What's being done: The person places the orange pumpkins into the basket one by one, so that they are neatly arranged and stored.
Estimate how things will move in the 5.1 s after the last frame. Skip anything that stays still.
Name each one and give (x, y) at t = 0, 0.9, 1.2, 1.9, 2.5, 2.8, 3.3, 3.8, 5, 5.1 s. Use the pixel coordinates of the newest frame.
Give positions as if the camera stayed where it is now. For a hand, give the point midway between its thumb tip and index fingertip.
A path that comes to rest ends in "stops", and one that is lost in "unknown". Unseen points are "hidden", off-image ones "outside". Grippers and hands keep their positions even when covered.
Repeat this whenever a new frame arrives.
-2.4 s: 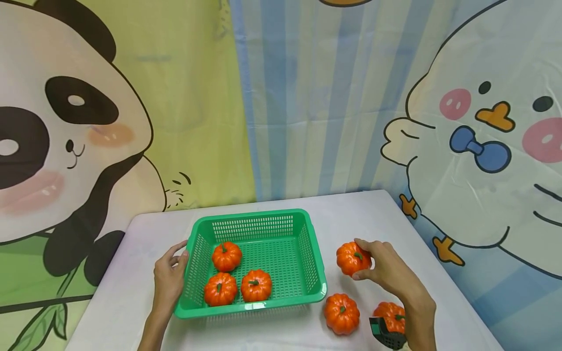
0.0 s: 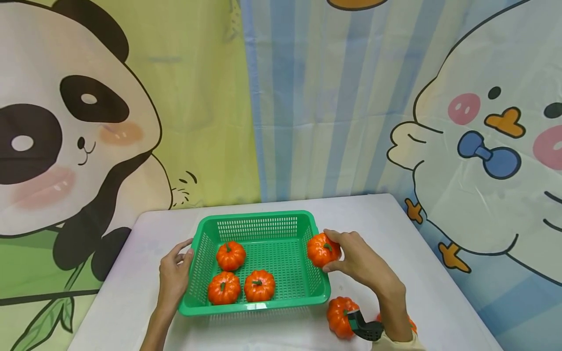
small orange pumpkin: (323, 251) (299, 251) (289, 253) (278, 254) (272, 251) (269, 251) (265, 252) stops
right hand: (322, 253) (294, 256) (285, 260) (274, 263) (269, 262) (267, 261) (263, 262) stops

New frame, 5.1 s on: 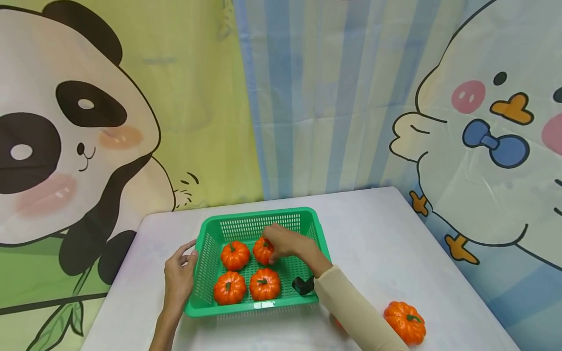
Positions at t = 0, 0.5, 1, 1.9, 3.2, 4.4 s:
right hand: (266, 259) (263, 260) (265, 260) (276, 237) (338, 257) (357, 291)

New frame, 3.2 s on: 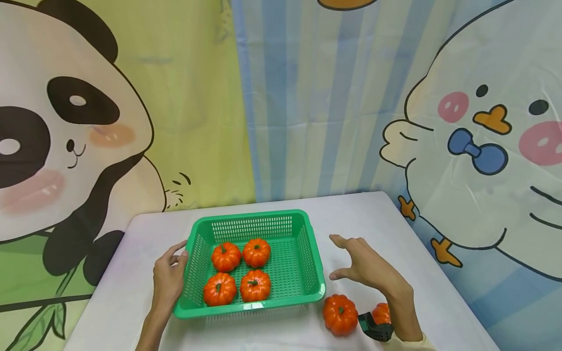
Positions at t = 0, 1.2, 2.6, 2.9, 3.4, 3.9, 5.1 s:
small orange pumpkin: (340, 315) (340, 315) (341, 312) (342, 311) (346, 304) (349, 296) (348, 289)
right hand: (328, 259) (346, 293) (341, 315) (340, 314) (342, 309) (345, 304) (344, 299)

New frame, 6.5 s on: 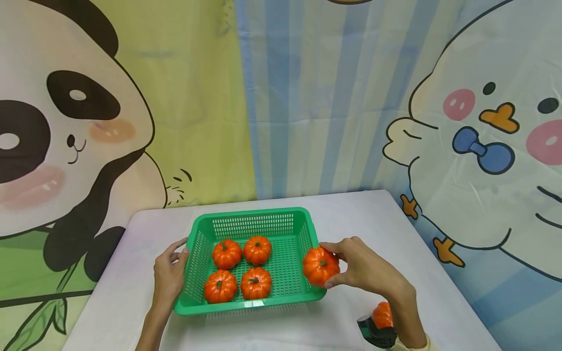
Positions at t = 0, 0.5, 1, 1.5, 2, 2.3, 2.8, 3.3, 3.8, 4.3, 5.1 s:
small orange pumpkin: (321, 266) (312, 264) (304, 261) (299, 259) (295, 256) (293, 254) (291, 251) stops
right hand: (319, 268) (311, 266) (303, 262) (297, 259) (292, 257) stops

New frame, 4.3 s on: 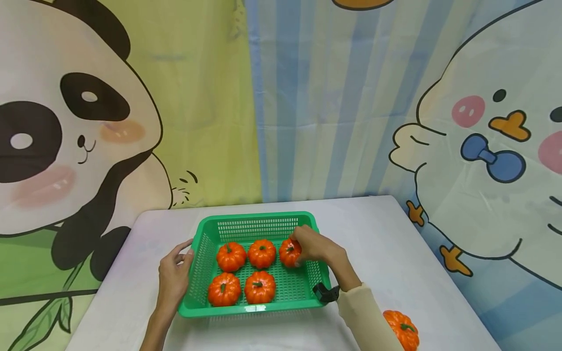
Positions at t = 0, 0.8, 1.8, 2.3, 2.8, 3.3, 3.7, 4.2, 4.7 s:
right hand: (291, 260) (292, 261) (292, 260) (294, 255) (314, 253) (338, 263) (361, 275) (377, 290) (390, 312)

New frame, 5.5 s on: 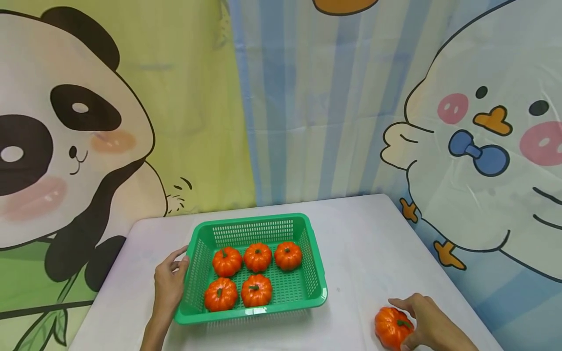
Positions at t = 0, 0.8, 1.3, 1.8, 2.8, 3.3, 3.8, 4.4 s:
small orange pumpkin: (394, 329) (390, 327) (384, 319) (375, 312) (357, 293) (345, 279) (330, 274) (313, 275)
right hand: (393, 329) (392, 330) (384, 323) (374, 314) (358, 297) (348, 285) (334, 280) (317, 279)

